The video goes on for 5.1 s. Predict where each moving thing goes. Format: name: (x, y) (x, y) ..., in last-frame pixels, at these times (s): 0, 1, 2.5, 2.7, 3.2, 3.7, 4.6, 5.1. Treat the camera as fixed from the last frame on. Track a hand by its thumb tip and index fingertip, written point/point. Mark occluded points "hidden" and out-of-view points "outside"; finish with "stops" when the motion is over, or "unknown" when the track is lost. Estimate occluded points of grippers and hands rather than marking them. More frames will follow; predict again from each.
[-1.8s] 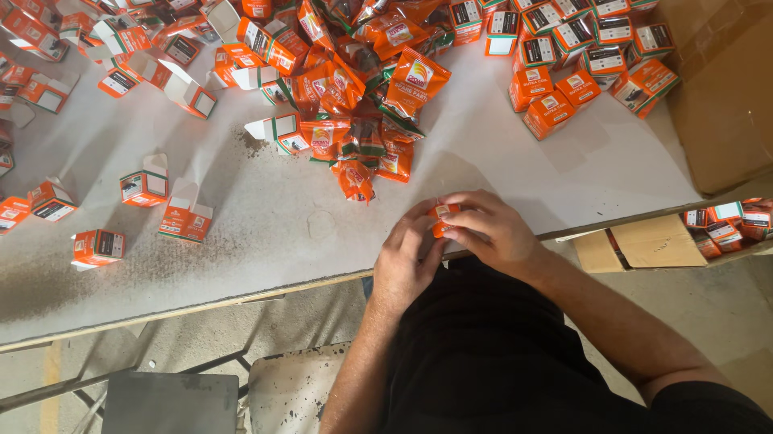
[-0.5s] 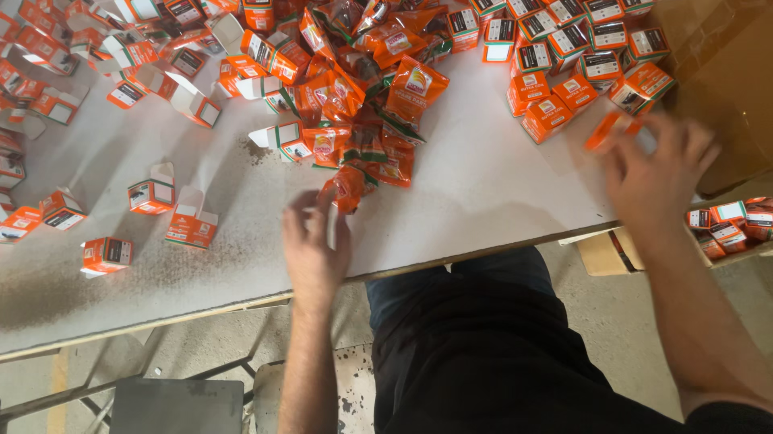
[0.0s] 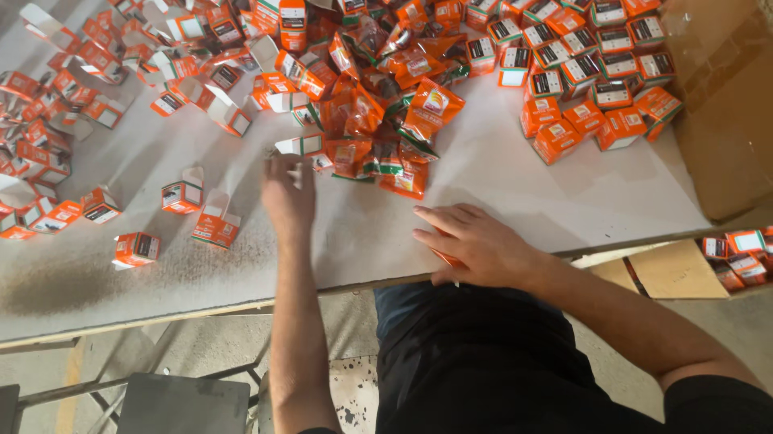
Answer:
small orange carton: (307, 149) (412, 161) (452, 226) (450, 227) (445, 223) (448, 226) stops
orange and green pouch: (448, 254) (498, 219) (506, 224) (478, 232) (450, 227) (449, 229) hidden hidden
left hand: (317, 165)/(311, 161) (419, 213)/(434, 186) (456, 251)/(441, 212) (458, 252)/(443, 209) (449, 255)/(435, 217) (452, 257)/(438, 220) (450, 249)/(440, 232) (452, 244)/(425, 226)
right hand: (435, 274)/(415, 231) (479, 222)/(479, 190) (504, 242)/(511, 202) (483, 248)/(487, 218) (462, 243)/(446, 223) (457, 232)/(453, 213) (455, 231)/(453, 210) (452, 238)/(444, 223)

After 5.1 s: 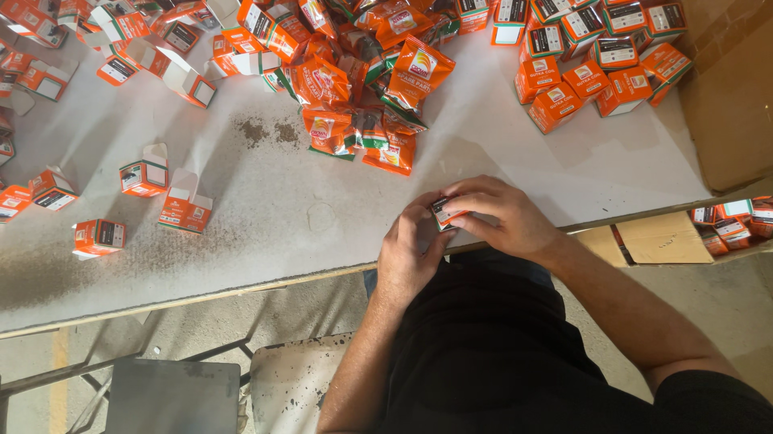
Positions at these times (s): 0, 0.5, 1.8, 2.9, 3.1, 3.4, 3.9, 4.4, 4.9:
small orange carton: (446, 215) (452, 209) (538, 120) stops
small orange carton: (185, 210) (185, 210) (383, 221) (445, 210) (449, 205) (444, 205) (441, 201) (462, 196) (457, 197)
orange and green pouch: hidden hidden (479, 209) (518, 205) (467, 206) (447, 212) (445, 208) (464, 200) hidden
left hand: (454, 231)/(426, 213) (432, 234)/(440, 211) (377, 228)/(361, 208) (454, 235)/(433, 193) (454, 233)/(437, 184) (448, 231)/(437, 189) (451, 234)/(432, 191) (456, 231)/(456, 205) (460, 233)/(450, 209)
right hand: (455, 225)/(446, 209) (476, 231)/(459, 214) (453, 210)/(451, 194) (492, 232)/(508, 184) (462, 241)/(462, 200) (456, 233)/(451, 204) (453, 227)/(448, 197) (462, 220)/(475, 180) (460, 215)/(463, 184)

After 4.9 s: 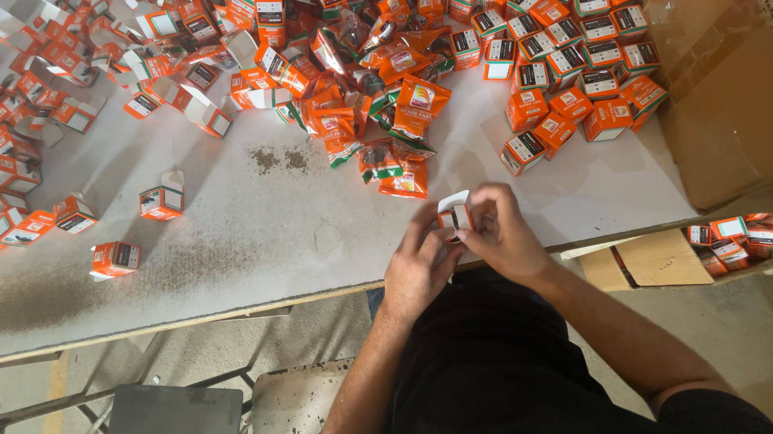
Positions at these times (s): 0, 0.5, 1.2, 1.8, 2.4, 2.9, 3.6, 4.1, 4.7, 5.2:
small orange carton: (455, 218) (455, 229) (452, 231) (593, 144) (586, 151) stops
small orange carton: (161, 201) (161, 201) (161, 201) (161, 201) (307, 205) (437, 237) (446, 237) (443, 228) (427, 223) (432, 228)
orange and green pouch: (406, 180) (406, 180) (406, 180) (406, 180) (456, 213) (485, 218) (480, 225) (490, 209) (433, 228) (437, 232)
left hand: (459, 250)/(450, 229) (452, 245)/(430, 212) (459, 247)/(441, 219) (296, 156)/(285, 136) (317, 227)/(292, 193) (450, 247)/(423, 218) (432, 254)/(422, 247) (452, 253)/(438, 212) (442, 254)/(421, 211) (446, 252)/(426, 219)
right hand: (459, 234)/(460, 207) (458, 249)/(447, 224) (458, 245)/(453, 227) (575, 175)/(586, 148) (455, 239)/(462, 214) (485, 219)/(478, 208) (463, 224)/(466, 213) (495, 235)/(481, 205) (454, 258)/(430, 233) (453, 238)/(445, 221)

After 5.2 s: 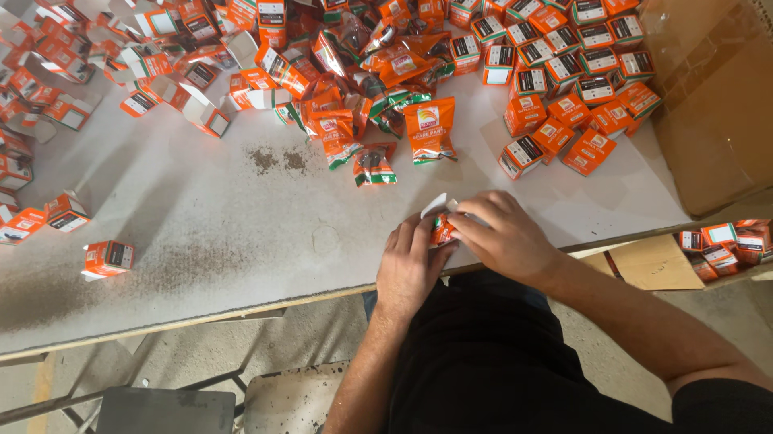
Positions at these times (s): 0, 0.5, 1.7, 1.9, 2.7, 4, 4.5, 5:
small orange carton: (440, 224) (437, 223) (437, 229) (442, 237) (506, 218) (560, 168) stops
small orange carton: (109, 258) (109, 258) (109, 258) (109, 258) (109, 258) (447, 227) (447, 237) (454, 235)
orange and green pouch: (430, 130) (430, 130) (430, 130) (430, 130) (430, 130) (487, 225) (470, 250) (488, 226)
left hand: (453, 249)/(433, 215) (445, 249)/(424, 223) (441, 248)/(429, 237) (437, 251)/(424, 245) (401, 231)/(403, 208) (479, 259)/(467, 212) (444, 268)/(465, 242) (437, 265)/(441, 249)
right hand: (461, 235)/(453, 217) (447, 247)/(441, 218) (450, 236)/(427, 219) (456, 253)/(436, 228) (513, 233)/(506, 212) (471, 226)/(477, 203) (461, 229)/(462, 209) (470, 227)/(467, 212)

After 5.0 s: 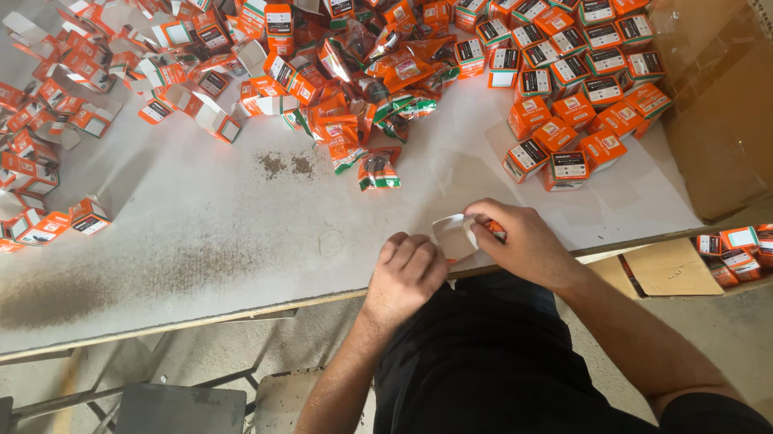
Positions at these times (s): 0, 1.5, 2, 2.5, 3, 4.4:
small orange carton: (454, 239) (443, 226) (444, 225) (460, 227) (455, 229) (556, 177)
orange and green pouch: (493, 229) (446, 232) (447, 230) (463, 229) (457, 234) hidden
left hand: (439, 269)/(442, 253) (455, 251)/(441, 216) (452, 252)/(436, 219) (452, 258)/(454, 234) (460, 256)/(449, 237) (389, 213)/(378, 182)
right hand: (472, 230)/(469, 215) (448, 238)/(454, 218) (452, 242)/(449, 220) (467, 243)/(481, 207) (464, 242)/(454, 224) (545, 202)/(549, 180)

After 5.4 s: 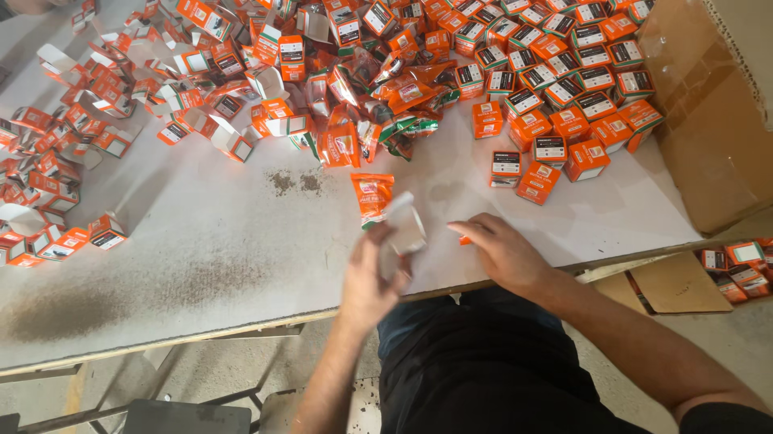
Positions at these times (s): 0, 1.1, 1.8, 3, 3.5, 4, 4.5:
small orange carton: (403, 227) (449, 245) (441, 241) (453, 243) (450, 246) (451, 254) (450, 253)
orange and green pouch: (467, 237) (484, 239) (440, 247) (457, 245) hidden hidden hidden
left hand: (400, 263)/(387, 225) (453, 270)/(440, 234) (449, 270)/(436, 227) (450, 275)/(450, 255) (454, 272)/(446, 255) (453, 269)/(429, 256) (444, 281)/(446, 268)
right hand: (479, 246)/(452, 226) (485, 260)/(484, 224) (449, 262)/(445, 245) (462, 268)/(469, 229) (460, 260)/(451, 239) (459, 262)/(456, 247) (462, 275)/(456, 259)

